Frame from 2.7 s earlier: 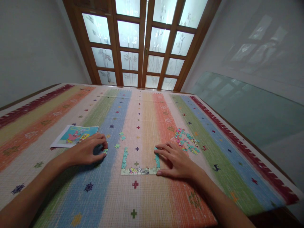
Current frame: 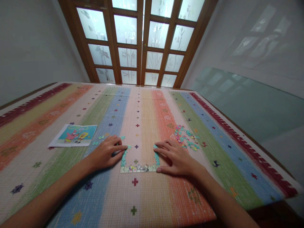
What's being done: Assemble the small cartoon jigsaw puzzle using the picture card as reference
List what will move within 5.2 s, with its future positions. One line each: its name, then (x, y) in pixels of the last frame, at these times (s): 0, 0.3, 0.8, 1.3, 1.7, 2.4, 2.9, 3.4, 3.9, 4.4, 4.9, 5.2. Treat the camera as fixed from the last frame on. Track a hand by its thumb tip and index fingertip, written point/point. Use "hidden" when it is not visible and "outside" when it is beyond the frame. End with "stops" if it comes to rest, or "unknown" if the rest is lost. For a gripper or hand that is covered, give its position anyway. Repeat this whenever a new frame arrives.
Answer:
turquoise and yellow jigsaw piece: (105, 150) (105, 150) (105, 150) (106, 149) (127, 148) (131, 148) stops
left hand: (123, 151)/(128, 151) (122, 149)/(128, 146) (104, 155)/(106, 150) (106, 152)/(105, 150) (124, 148)/(124, 149) (129, 147)/(132, 147) (122, 152)/(132, 152) (124, 153)/(133, 152) (124, 154)/(134, 152) (127, 155)/(136, 152) (125, 152)/(133, 147) (122, 154)/(130, 142)

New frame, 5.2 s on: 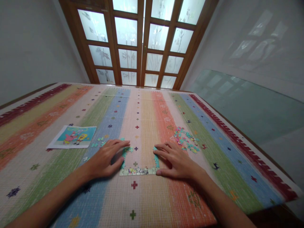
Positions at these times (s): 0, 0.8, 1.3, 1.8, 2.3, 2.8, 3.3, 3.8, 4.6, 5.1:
left hand: (122, 156)/(130, 144) (123, 174)/(131, 144) (123, 175)/(131, 144) (122, 176)/(130, 145) (120, 160)/(127, 140) (100, 138)/(104, 136) (108, 148)/(112, 143) (113, 151)/(114, 145) stops

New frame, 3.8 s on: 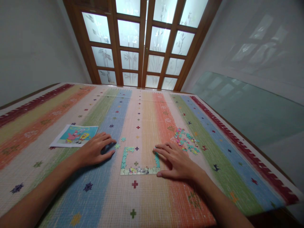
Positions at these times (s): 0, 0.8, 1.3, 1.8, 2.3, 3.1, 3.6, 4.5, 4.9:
green and yellow jigsaw piece: (117, 146) (118, 146) (118, 147) (119, 146) (132, 150) (134, 150) (136, 150) stops
left hand: (114, 150)/(115, 145) (116, 149)/(115, 147) (115, 151)/(116, 146) (118, 148)/(117, 147) (130, 151)/(130, 152) (128, 155)/(134, 155) (131, 156)/(136, 153) (132, 157)/(137, 151) (133, 159)/(137, 151)

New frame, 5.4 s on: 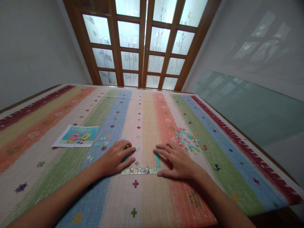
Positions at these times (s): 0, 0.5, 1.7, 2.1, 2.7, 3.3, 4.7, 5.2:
pale turquoise jigsaw piece: (90, 158) (90, 158) hidden (91, 159) (130, 156) (136, 152) (140, 149) (137, 151)
left hand: (134, 158)/(137, 152) (134, 159)/(137, 153) (87, 156)/(94, 152) (89, 159)/(92, 159) (131, 154)/(127, 157) (125, 152)/(125, 150) (120, 146)/(118, 149) (135, 151)/(132, 154)
right hand: (157, 176)/(153, 152) (157, 176)/(153, 152) (157, 171)/(153, 151) (159, 163)/(154, 148) (142, 163)/(141, 159) (138, 153)/(138, 153) (142, 148)/(140, 149) (139, 153)/(137, 150)

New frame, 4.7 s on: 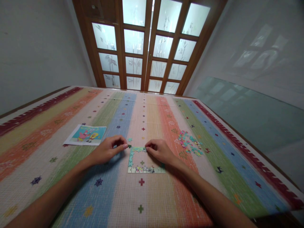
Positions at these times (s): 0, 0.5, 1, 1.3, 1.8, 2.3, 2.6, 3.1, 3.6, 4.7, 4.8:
left hand: (127, 145)/(125, 148) (142, 150)/(139, 153) (144, 161)/(148, 154) (145, 162)/(150, 152) (144, 162)/(149, 152) (145, 162)/(149, 153) (145, 162)/(149, 154) (140, 158)/(145, 148) (139, 158)/(143, 147) (127, 142)/(128, 139) (128, 142)/(129, 139)

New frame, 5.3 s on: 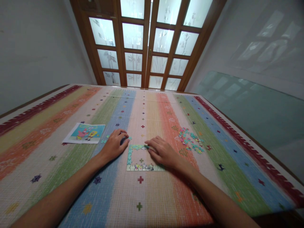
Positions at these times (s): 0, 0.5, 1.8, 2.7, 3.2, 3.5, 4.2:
mint green jigsaw piece: hidden hidden hidden hidden hidden (108, 135) (139, 148)
left hand: (128, 139)/(128, 139) (127, 140)/(128, 139) (108, 140)/(109, 135) (111, 135)/(110, 136) (111, 135)/(109, 137) (111, 135)/(109, 136) (136, 146)/(133, 147)

